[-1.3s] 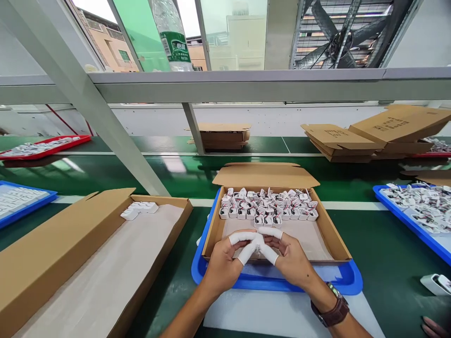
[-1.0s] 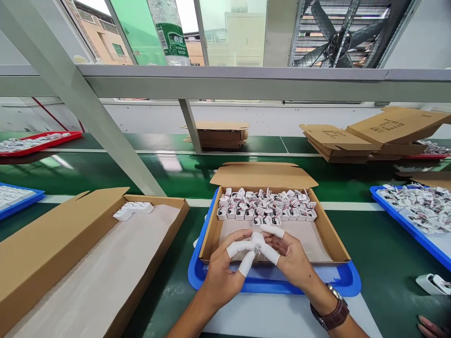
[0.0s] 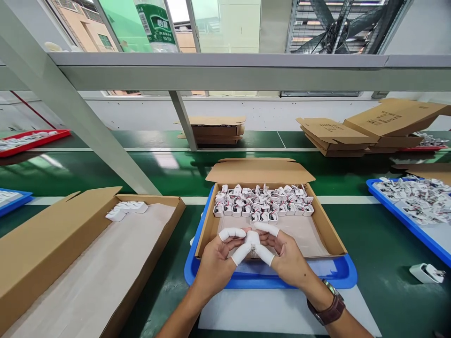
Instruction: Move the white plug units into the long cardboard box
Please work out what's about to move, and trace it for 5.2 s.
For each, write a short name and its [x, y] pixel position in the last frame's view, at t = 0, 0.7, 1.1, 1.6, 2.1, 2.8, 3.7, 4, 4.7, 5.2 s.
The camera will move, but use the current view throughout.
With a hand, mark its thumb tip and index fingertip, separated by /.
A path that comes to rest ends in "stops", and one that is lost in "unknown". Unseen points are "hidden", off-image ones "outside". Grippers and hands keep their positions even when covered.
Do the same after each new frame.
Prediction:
left hand: [249, 247]/[244, 237] [247, 247]/[239, 223] [249, 250]/[248, 227] [250, 244]/[248, 230] [248, 246]/[252, 241] [249, 249]/[250, 240] [250, 253]/[255, 229] [250, 248]/[252, 226] [254, 252]/[254, 235] [248, 244]/[253, 232]
right hand: [254, 249]/[253, 227] [257, 244]/[253, 226] [255, 245]/[253, 226] [254, 248]/[251, 226] [253, 249]/[250, 231] [253, 251]/[248, 234] [254, 245]/[253, 227] [254, 248]/[251, 228] [257, 244]/[253, 234] [257, 241]/[254, 233]

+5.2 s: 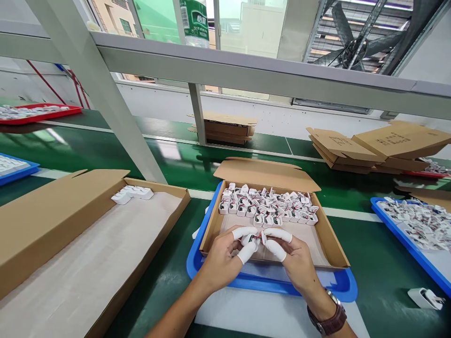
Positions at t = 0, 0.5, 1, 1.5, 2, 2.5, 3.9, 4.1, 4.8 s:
left hand: [256, 245]/[261, 233] [248, 239]/[253, 234] [248, 241]/[252, 237] [248, 242]/[255, 243] [251, 244]/[252, 238] [251, 245]/[254, 231] [256, 251]/[261, 240] [255, 248]/[258, 235] [253, 247]/[257, 230]
right hand: [266, 243]/[262, 235] [264, 246]/[260, 235] [267, 250]/[263, 243] [265, 249]/[263, 244] [265, 259]/[259, 250] [269, 254]/[263, 244] [259, 253]/[257, 230] [261, 253]/[258, 230] [263, 248]/[258, 230]

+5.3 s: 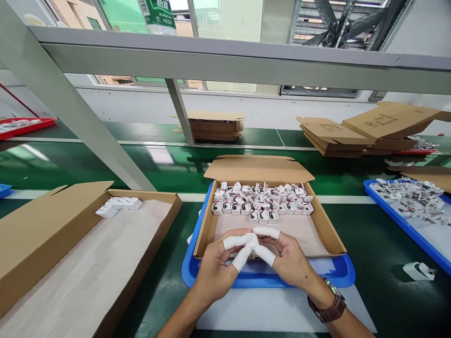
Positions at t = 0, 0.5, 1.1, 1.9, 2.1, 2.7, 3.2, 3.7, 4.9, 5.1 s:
white plug unit: [252, 242] [253, 242] [254, 239] [61, 209] [114, 208] hidden hidden hidden hidden hidden
white plug unit: hidden hidden hidden hidden hidden hidden hidden [133, 205] [138, 212] [192, 274]
left hand: [250, 250]/[254, 239] [251, 248]/[253, 233] [253, 247]/[254, 241] [103, 204]/[98, 200] [130, 204]/[125, 202] [140, 205]/[133, 197] [128, 200]/[122, 193] [145, 205]/[141, 196] [147, 219]/[141, 198] [194, 284]/[191, 250]
right hand: [254, 249]/[251, 231] [254, 249]/[253, 229] [257, 246]/[255, 222] [260, 244]/[253, 234] [259, 245]/[252, 234] [256, 253]/[251, 241] [255, 251]/[250, 242] [255, 249]/[250, 244] [260, 245]/[252, 253] [265, 252]/[254, 245]

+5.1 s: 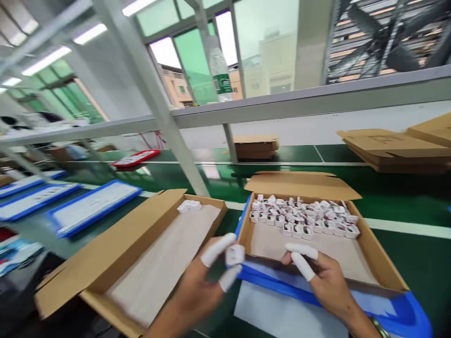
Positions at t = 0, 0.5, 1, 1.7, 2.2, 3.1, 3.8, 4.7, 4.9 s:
white plug unit: [235, 254] [276, 270] [275, 258] [277, 261] [278, 265] [269, 265] stops
left hand: [236, 265]/[235, 236] [275, 275]/[285, 259] [272, 265]/[276, 250] [273, 271]/[284, 260] [273, 278]/[282, 255] [265, 276]/[266, 247] [268, 269]/[272, 254] [272, 266]/[272, 248] [269, 263]/[273, 250]
right hand: [293, 256]/[284, 249] [284, 274]/[274, 252] [279, 270]/[276, 245] [284, 272]/[278, 247] [285, 276]/[277, 250] [280, 279]/[276, 247] [278, 274]/[274, 248] [284, 265]/[278, 252] [284, 267]/[278, 251]

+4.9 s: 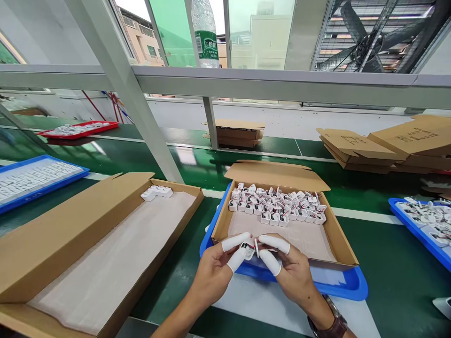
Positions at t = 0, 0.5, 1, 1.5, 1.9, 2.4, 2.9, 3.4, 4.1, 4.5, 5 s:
white plug unit: [248, 250] [252, 250] [251, 257] [263, 281] [262, 284] [258, 279] [259, 271] [256, 276] [257, 279] [262, 284] [261, 286]
left hand: [248, 251]/[253, 238] [252, 256]/[252, 237] [244, 265]/[244, 249] [268, 287]/[266, 265] [271, 295]/[268, 274] [268, 295]/[266, 272] [272, 289]/[271, 266] [261, 274]/[267, 264] [258, 290]/[259, 269] [256, 290]/[263, 275] [254, 293]/[266, 281]
right hand: [263, 254]/[259, 239] [254, 268]/[256, 241] [255, 271]/[254, 238] [271, 301]/[273, 275] [270, 297]/[265, 278] [264, 293]/[259, 272] [263, 283]/[259, 262] [271, 289]/[261, 274] [275, 292]/[263, 279] [271, 297]/[267, 264] [267, 299]/[262, 274]

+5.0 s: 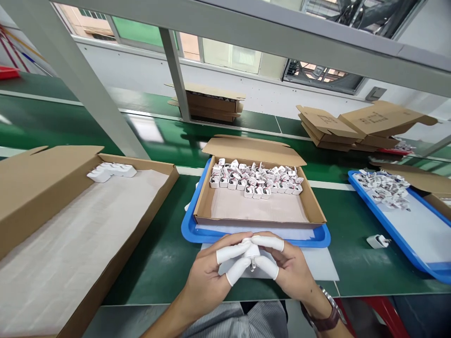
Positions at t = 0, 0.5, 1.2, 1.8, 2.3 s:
right hand: [258, 261]/[252, 242] [257, 264]/[251, 241] [262, 257]/[257, 234] [261, 258]/[256, 241] [259, 257]/[253, 241]

